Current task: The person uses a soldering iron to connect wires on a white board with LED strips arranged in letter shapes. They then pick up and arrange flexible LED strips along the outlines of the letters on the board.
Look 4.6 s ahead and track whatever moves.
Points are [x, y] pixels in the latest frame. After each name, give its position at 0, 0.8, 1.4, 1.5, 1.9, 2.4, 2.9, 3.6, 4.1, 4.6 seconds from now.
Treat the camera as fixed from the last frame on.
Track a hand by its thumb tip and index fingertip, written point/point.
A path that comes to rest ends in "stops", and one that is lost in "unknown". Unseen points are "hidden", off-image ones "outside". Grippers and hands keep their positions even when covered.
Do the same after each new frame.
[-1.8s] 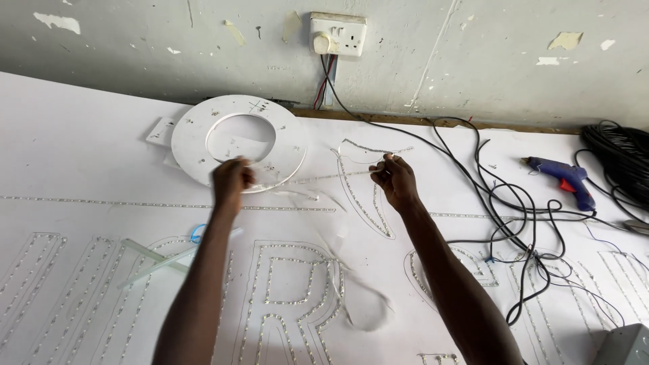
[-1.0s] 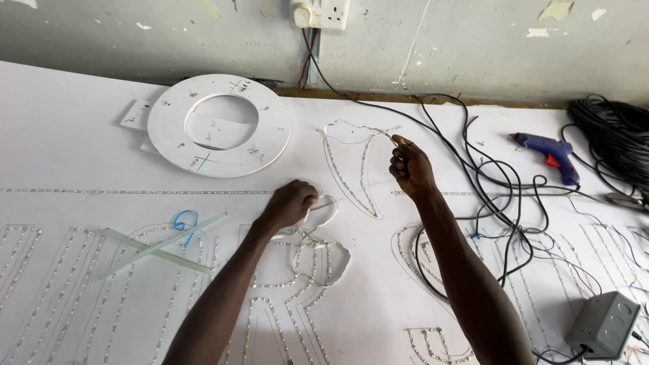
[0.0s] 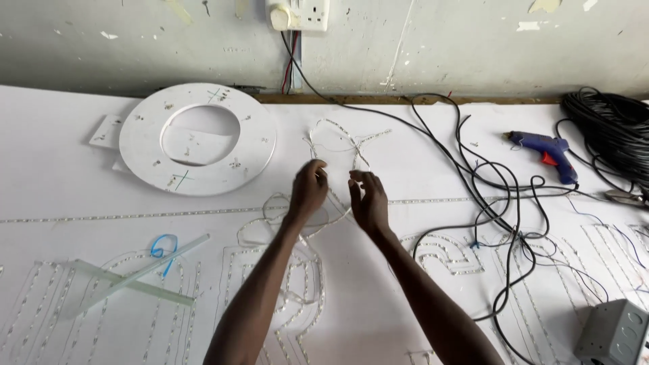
flexible white LED strip: [307, 236] [320, 238] [319, 236] [321, 238] [323, 240] [327, 233] [329, 238] stops
left hand: [320, 170]/[326, 166] [314, 131]/[312, 133] [310, 133]/[307, 135] [310, 134]/[307, 137] [312, 135]/[312, 136] [309, 136]/[307, 126] [316, 134]/[312, 128] [310, 139]/[316, 131] [312, 140]/[317, 135] [311, 138]/[316, 139]
right hand: [349, 180]/[348, 174] [331, 173]/[320, 165] [333, 170]/[319, 161] [334, 173]/[319, 162] [324, 146]/[312, 130] [317, 126]/[313, 124] [324, 126]/[318, 123] [326, 141]/[322, 140] stops

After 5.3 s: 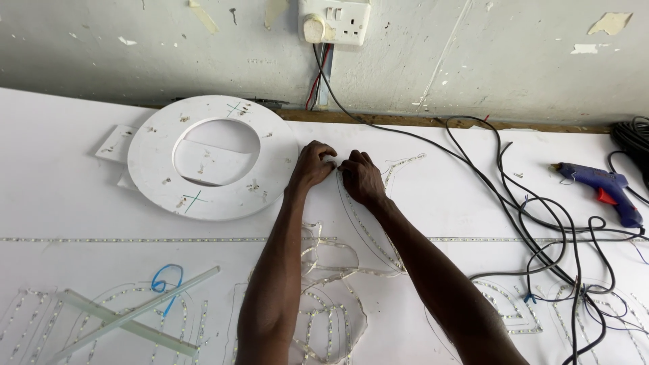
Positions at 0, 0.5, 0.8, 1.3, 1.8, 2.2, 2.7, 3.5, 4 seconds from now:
flexible white LED strip: [342, 276] [340, 276] [340, 277] [331, 281] [326, 278] [329, 278] [329, 277] [336, 272] [344, 274]
left hand: [332, 164]/[337, 157] [332, 166]/[338, 168] [333, 171]/[340, 170] [350, 186]/[353, 173] [350, 188]/[354, 173] [356, 197]/[357, 177] [367, 197]/[369, 186] [369, 182]/[372, 182] [370, 180]/[375, 179]
right hand: [346, 169]/[341, 172] [364, 178]/[356, 178] [365, 182]/[356, 181] [367, 183]/[360, 165] [388, 179]/[386, 165] [392, 192]/[395, 182] [395, 190]/[395, 184] [397, 186]/[396, 182] [402, 182]/[399, 180]

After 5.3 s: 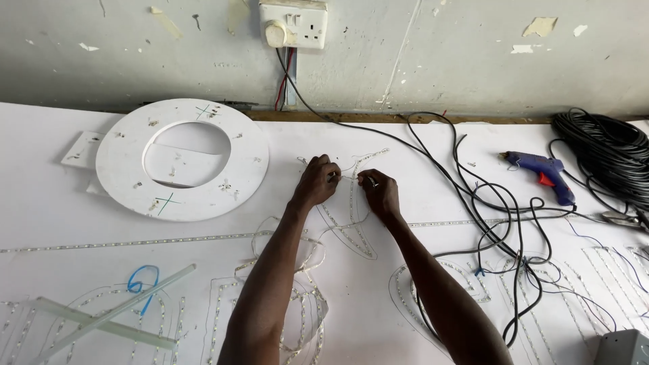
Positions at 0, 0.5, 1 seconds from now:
right hand: [361, 179]/[357, 176] [342, 195]/[339, 190] [339, 212]/[339, 207]

